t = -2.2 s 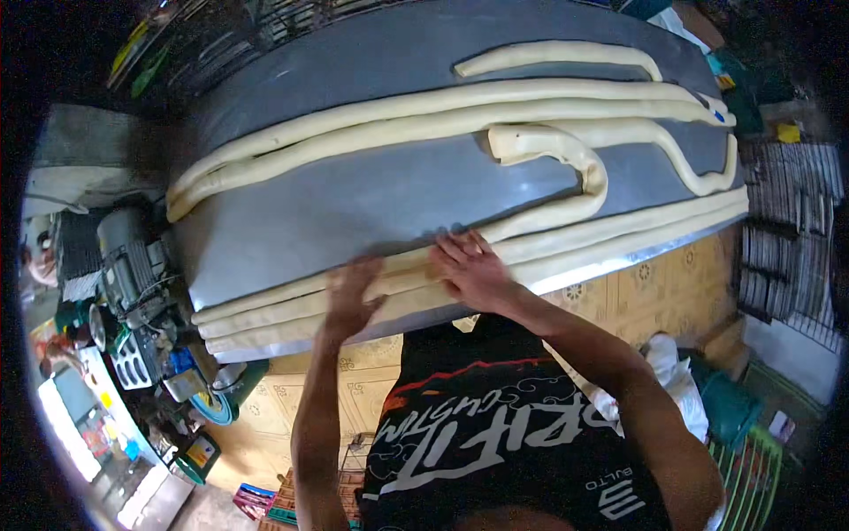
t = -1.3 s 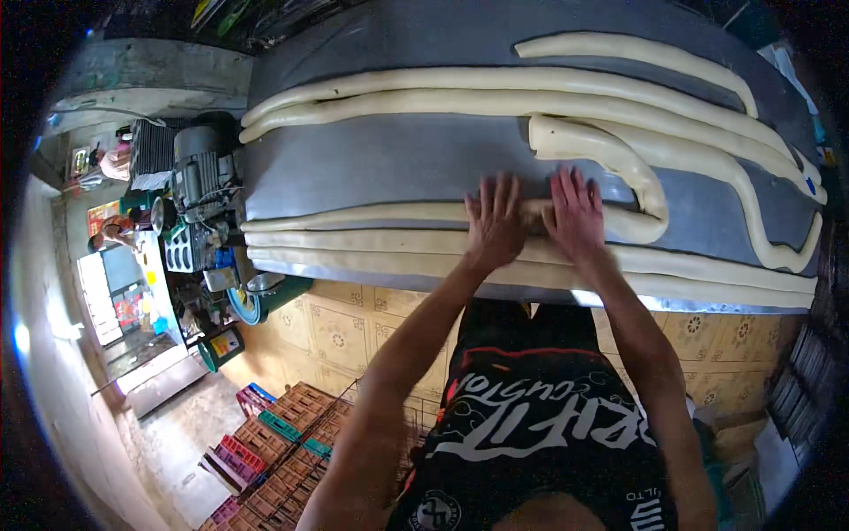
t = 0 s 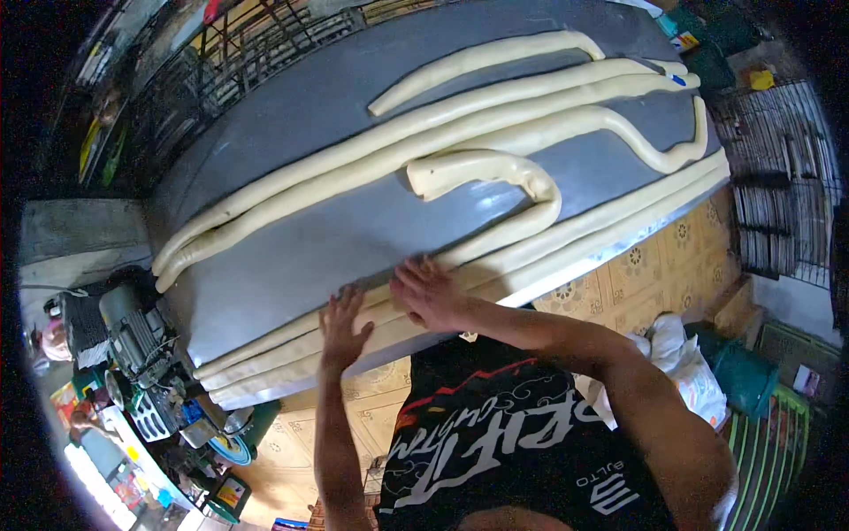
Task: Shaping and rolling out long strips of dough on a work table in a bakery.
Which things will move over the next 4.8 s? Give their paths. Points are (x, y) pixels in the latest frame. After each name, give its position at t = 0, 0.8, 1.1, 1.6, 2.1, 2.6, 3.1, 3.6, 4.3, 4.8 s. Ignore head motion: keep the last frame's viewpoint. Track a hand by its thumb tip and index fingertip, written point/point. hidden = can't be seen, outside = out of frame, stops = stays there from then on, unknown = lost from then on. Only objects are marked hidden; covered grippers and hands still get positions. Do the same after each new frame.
long rope of pale dough: (540, 218) (522, 224) (525, 227) (535, 219) (607, 183) (580, 194) (587, 203) (556, 209) (574, 205) (585, 176)
left hand: (361, 317)/(348, 289) (405, 179)/(389, 187) (422, 187)/(401, 188) (426, 185)/(396, 184) (649, 168)/(663, 144) (449, 273)/(433, 253) (474, 268)/(465, 236) (454, 287)/(440, 256) (422, 285)/(409, 255) (516, 201)/(493, 173)
right hand: (409, 311)/(395, 282) (574, 128)/(570, 103) (575, 141)/(570, 118) (603, 183)/(587, 165) (589, 37)/(586, 10) (592, 205)/(581, 175) (601, 194)/(595, 174) (487, 270)/(475, 240) (492, 262)/(479, 230) (517, 198)/(508, 167)

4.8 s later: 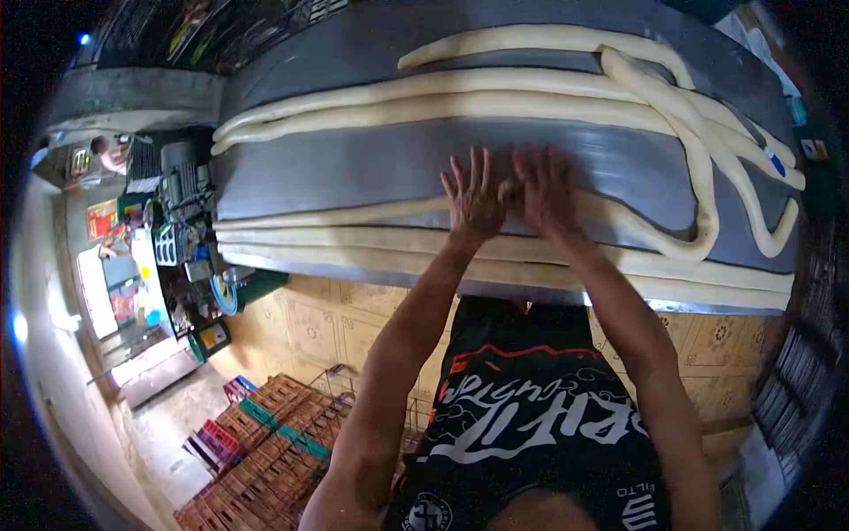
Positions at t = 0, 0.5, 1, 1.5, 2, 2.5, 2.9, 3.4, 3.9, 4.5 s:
long rope of pale dough: (604, 210) (614, 216) (592, 218) (622, 233) (630, 242) (612, 236) (634, 239) (646, 244) (661, 246) (657, 226)
left hand: (515, 197)/(502, 161) (517, 225)/(510, 187) (472, 232)/(468, 196) (519, 242)/(518, 219) (525, 238)/(524, 205) (504, 236)/(500, 200) (503, 242)/(506, 210) (533, 270)/(536, 241) (590, 251)/(591, 216) (560, 210)/(558, 174)
right hand: (519, 195)/(520, 161) (551, 210)/(548, 181) (500, 229)/(500, 195) (620, 249)/(626, 221) (634, 267)/(637, 239) (530, 243)/(533, 209) (520, 245)/(526, 208) (584, 270)/(580, 238) (610, 259)/(609, 226) (574, 217)/(585, 182)

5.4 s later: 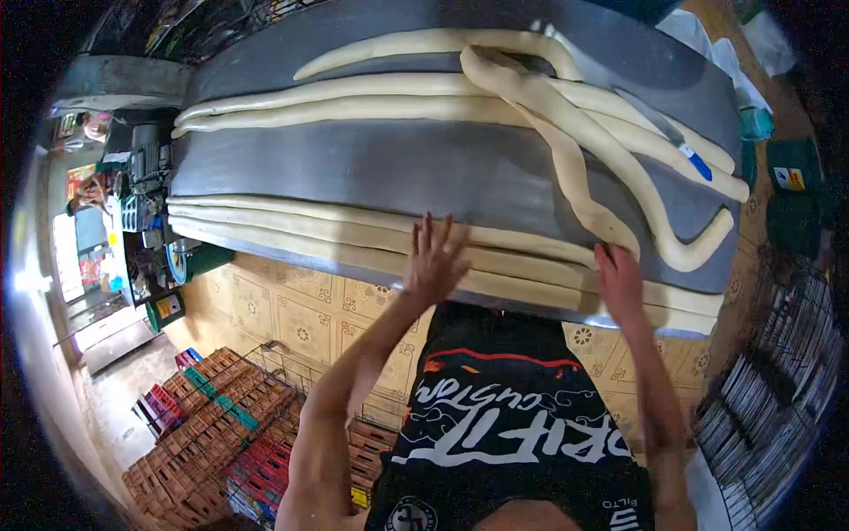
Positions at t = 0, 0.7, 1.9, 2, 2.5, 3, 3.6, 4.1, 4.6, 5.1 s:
long rope of pale dough: (577, 254) (542, 234) (556, 250) (562, 250) (635, 254) (593, 255) (583, 256) (614, 259) stops
left hand: (464, 251)/(466, 222) (452, 214)/(451, 178) (477, 66)/(449, 76) (494, 61)/(462, 77) (583, 203)/(557, 144) (645, 288)/(649, 274) (586, 210)/(581, 190) (571, 264)/(577, 230) (533, 271)/(538, 237) (516, 270)/(520, 234)
right hand: (585, 273)/(592, 244) (463, 219)/(470, 181) (644, 233)/(658, 213) (643, 236)/(657, 219) (790, 153)/(790, 121) (618, 208)/(610, 165) (706, 175)/(702, 159) (636, 267)/(640, 231) (643, 289)/(656, 262) (543, 269)/(554, 239)

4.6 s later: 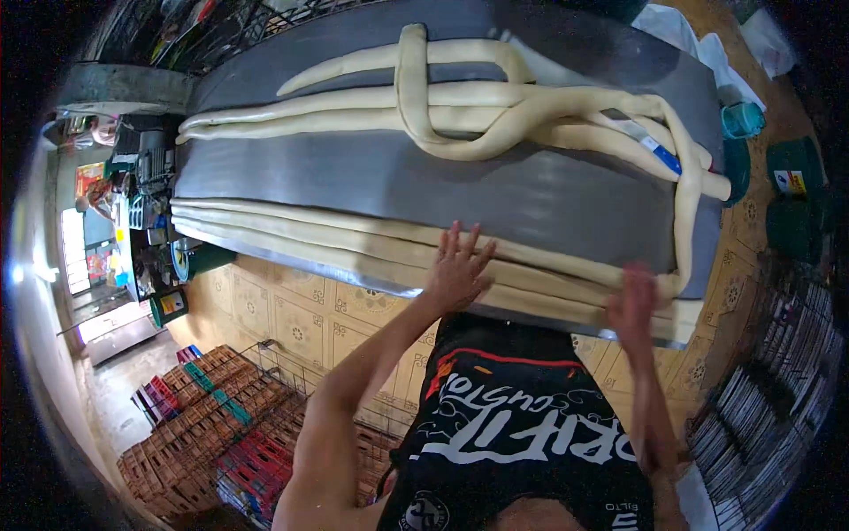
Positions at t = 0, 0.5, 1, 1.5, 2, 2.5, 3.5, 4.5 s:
long rope of pale dough: (584, 269) (577, 263) (567, 259) (608, 273) (625, 274) (611, 266) (659, 288) (655, 279)
left hand: (490, 274)/(493, 240) (472, 272)/(475, 238) (462, 233)/(461, 198) (526, 285)/(537, 255) (548, 278)/(546, 242) (524, 244)/(523, 208) (571, 279)/(559, 257) (566, 294)/(574, 260)
right hand: (607, 295)/(621, 267) (496, 271)/(506, 242) (472, 241)/(481, 208) (547, 298)/(553, 264) (572, 277)/(579, 247) (545, 253)/(558, 219) (690, 310)/(690, 282) (588, 296)/(598, 264)

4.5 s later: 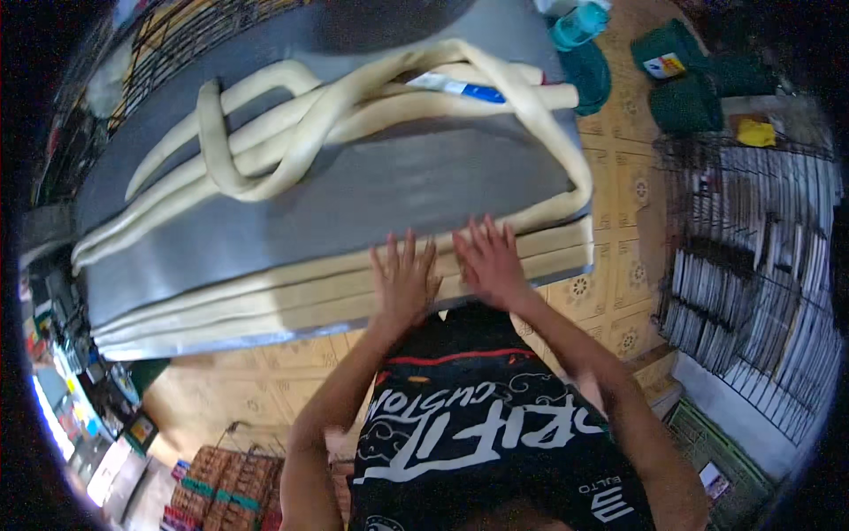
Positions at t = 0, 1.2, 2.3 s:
long rope of pale dough: (527, 219) (542, 207) (555, 222)
left hand: (436, 273)/(428, 237) (525, 232)/(520, 204) (513, 260)/(505, 226)
right hand: (461, 265)/(456, 230) (559, 215)/(555, 188) (572, 233)/(574, 208)

